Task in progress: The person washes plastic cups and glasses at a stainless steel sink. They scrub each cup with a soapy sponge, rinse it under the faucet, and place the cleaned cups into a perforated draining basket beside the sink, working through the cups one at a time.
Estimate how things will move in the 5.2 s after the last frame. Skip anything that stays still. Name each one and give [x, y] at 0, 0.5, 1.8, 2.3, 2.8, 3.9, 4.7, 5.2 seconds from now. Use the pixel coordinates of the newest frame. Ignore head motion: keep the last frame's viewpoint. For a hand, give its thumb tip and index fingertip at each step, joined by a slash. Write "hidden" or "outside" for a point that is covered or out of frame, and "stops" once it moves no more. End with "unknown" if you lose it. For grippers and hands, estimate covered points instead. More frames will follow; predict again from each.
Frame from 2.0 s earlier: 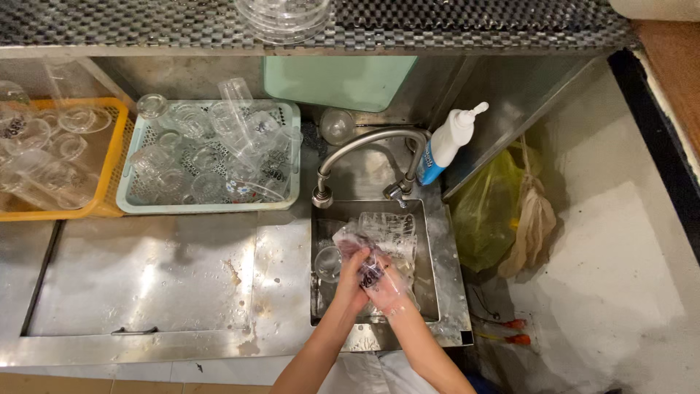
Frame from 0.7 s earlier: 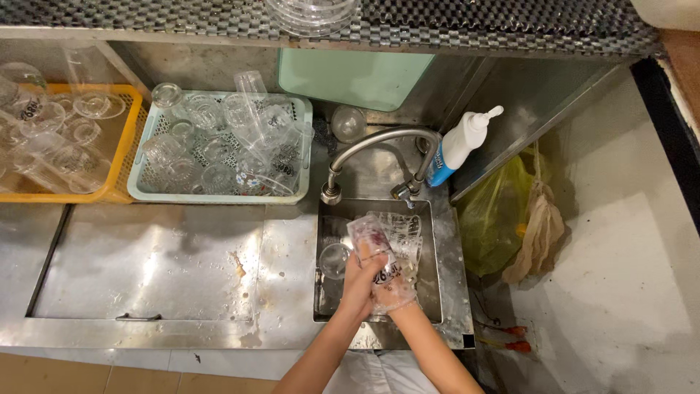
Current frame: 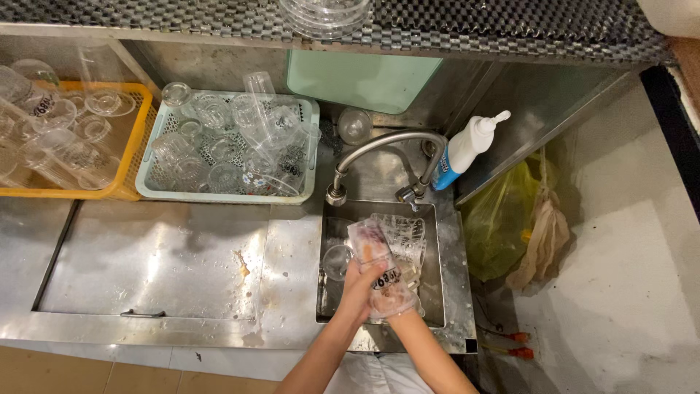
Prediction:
red mesh scrubbing sponge: [371, 238] [366, 251] [373, 243] [370, 239] [381, 269] [364, 264] [367, 257] [408, 232]
clear printed plastic cup: [380, 269] [372, 267] [380, 263] [378, 260] [335, 242] [347, 255] [347, 269] [393, 262]
left hand: [381, 264]/[375, 252] [350, 242]/[361, 239] [379, 264]/[386, 255] [377, 257]/[377, 249] [334, 236]/[342, 233] [323, 230]/[324, 218] [320, 230]/[342, 233] [402, 284]/[368, 241]
right hand: [353, 269]/[346, 250] [367, 262]/[362, 244] [356, 258]/[358, 234] [373, 237]/[363, 224] [387, 273]/[377, 256] [353, 277]/[366, 241] [356, 262]/[355, 238] [394, 237]/[405, 215]

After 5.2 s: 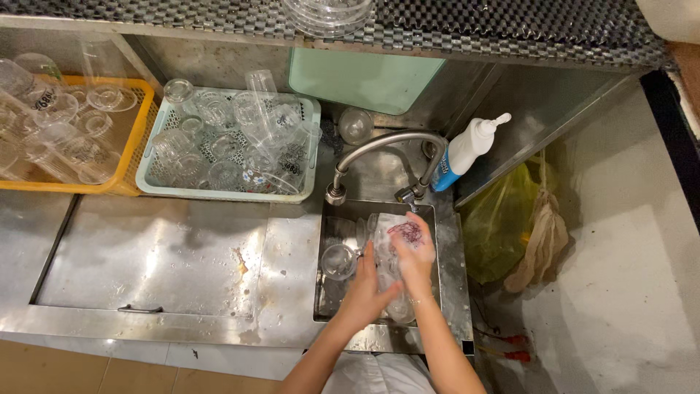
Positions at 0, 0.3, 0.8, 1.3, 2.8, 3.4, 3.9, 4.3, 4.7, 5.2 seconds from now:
red mesh scrubbing sponge: [407, 233] [366, 261] [366, 264] [404, 232] [392, 259] [382, 261] [371, 269] [385, 239] [354, 261] [361, 260]
clear printed plastic cup: [392, 263] [348, 246] [346, 252] [390, 257] [363, 246] [353, 256] [349, 256] [367, 277] [353, 262] [371, 273]
left hand: [400, 284]/[367, 241] [348, 239]/[347, 224] [334, 235]/[348, 231] [396, 295]/[372, 238] [374, 241]/[365, 227] [339, 232]/[360, 236] [346, 231]/[352, 227] [360, 242]/[367, 243] [340, 227]/[350, 228] [362, 242]/[363, 238]
right hand: [393, 237]/[405, 216] [365, 278]/[356, 257] [354, 277]/[362, 237] [389, 233]/[399, 216] [389, 251]/[385, 250] [373, 268]/[377, 256] [362, 277]/[354, 263] [372, 252]/[371, 239] [348, 284]/[363, 242] [362, 274]/[358, 256]

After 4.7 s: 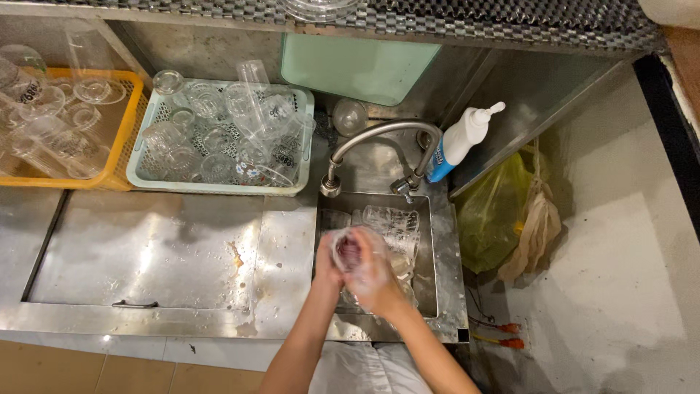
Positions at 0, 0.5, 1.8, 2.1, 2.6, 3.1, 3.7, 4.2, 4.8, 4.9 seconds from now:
red mesh scrubbing sponge: [350, 253] [357, 253] [355, 274] [393, 266] [419, 290] [387, 274] [382, 274] [356, 227] [354, 220] [355, 221]
clear printed plastic cup: [348, 253] [366, 265] [345, 248] [354, 226] [400, 258] stops
clear printed plastic cup: hidden hidden hidden [359, 291] [367, 290] [384, 262] [354, 240] [371, 253] stops
left hand: [335, 220]/[346, 220] [358, 234]/[359, 231] [335, 221]/[347, 224] [333, 216]/[349, 216] [360, 275]/[358, 276] [371, 247]/[372, 246] [351, 222]/[340, 212] [364, 236]/[370, 232] [368, 240]/[368, 234] [372, 249]/[366, 238]
right hand: [344, 276]/[358, 234] [358, 267]/[354, 248] [351, 266]/[348, 249] [408, 263]/[397, 252] [428, 286]/[423, 272] [391, 281]/[384, 261] [402, 260]/[387, 253] [360, 243]/[353, 234] [353, 242]/[354, 219] [349, 244]/[350, 223]

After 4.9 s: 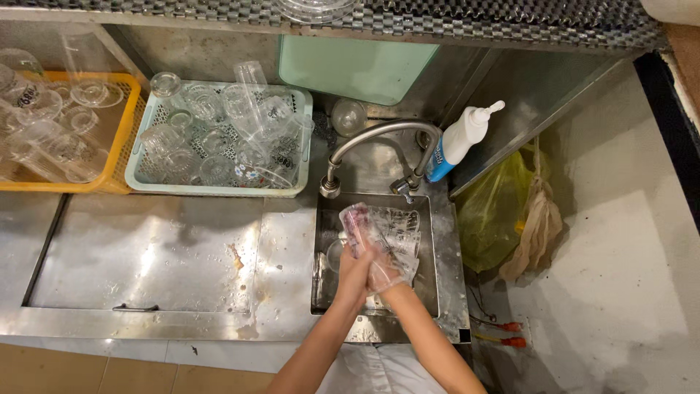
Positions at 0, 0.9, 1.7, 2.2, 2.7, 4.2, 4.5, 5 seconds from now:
red mesh scrubbing sponge: [355, 221] [365, 217] [358, 223] [366, 273] [359, 253] [375, 271] [401, 263] [344, 249]
clear printed plastic cup: [371, 248] [375, 244] [371, 251] [335, 228] [372, 262] [347, 235] [346, 243] [342, 251]
left hand: [373, 249]/[367, 238] [385, 255]/[379, 243] [367, 235]/[367, 230] [330, 215]/[340, 215] [380, 255]/[377, 246] [345, 227]/[345, 220] [322, 215]/[338, 216] [322, 231]/[343, 220]
right hand: [350, 245]/[350, 223] [352, 254]/[356, 223] [357, 261]/[351, 242] [357, 262]/[352, 249] [357, 257]/[355, 249] [378, 249]/[375, 247] [407, 256]/[398, 248] [371, 293]/[354, 262]

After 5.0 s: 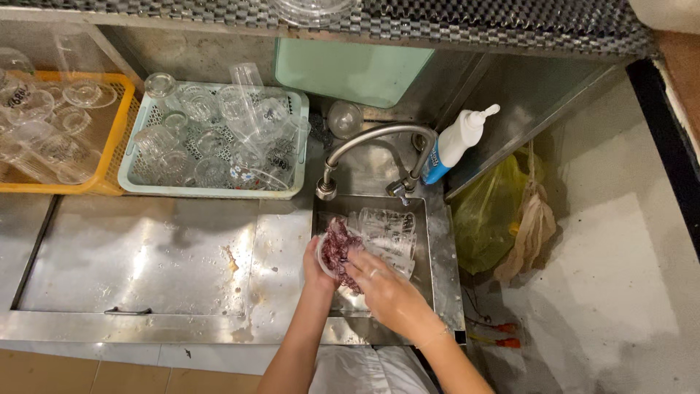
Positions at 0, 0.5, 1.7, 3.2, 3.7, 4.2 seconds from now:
red mesh scrubbing sponge: [340, 252] [343, 245] [355, 259] [362, 264] [358, 262] [377, 251]
clear printed plastic cup: [338, 254] [357, 261] [347, 252] [339, 247] [329, 246] [353, 273]
left hand: [318, 233]/[339, 222] [347, 238]/[340, 236] [334, 228]/[344, 230] [330, 226]/[344, 226] [321, 223]/[329, 225] [334, 226]/[341, 219]
right hand: [367, 296]/[349, 265] [350, 269]/[348, 260] [356, 275]/[355, 254] [350, 284]/[355, 259] [352, 286]/[353, 265] [352, 260]/[360, 235]

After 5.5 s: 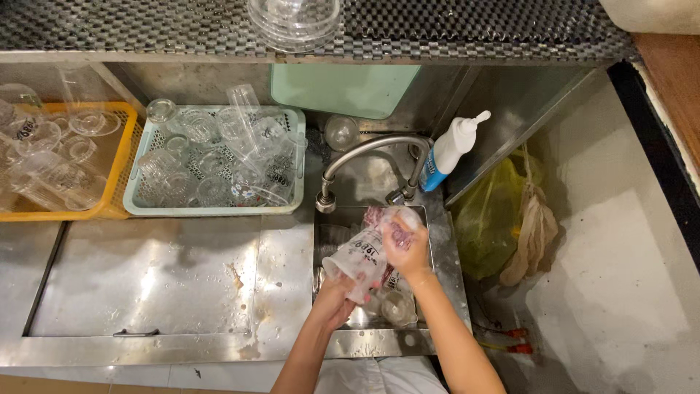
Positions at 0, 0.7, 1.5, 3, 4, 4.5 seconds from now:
red mesh scrubbing sponge: [394, 228] [363, 266] [381, 243] [386, 291] [410, 284] [413, 283]
clear printed plastic cup: [365, 258] [360, 275] [372, 268] [382, 263] [361, 300] [361, 298]
small clear cup: hidden hidden hidden hidden [330, 281] [354, 254]
left hand: [358, 281]/[360, 258] [347, 260]/[343, 249] [353, 273]/[366, 258] [362, 266]/[368, 256] [352, 287]/[351, 289] [361, 283]/[352, 273]
right hand: [379, 226]/[382, 220] [352, 284]/[354, 258] [381, 249]/[380, 241] [369, 283]/[366, 281] [436, 267]/[409, 265] [423, 271]/[415, 260]

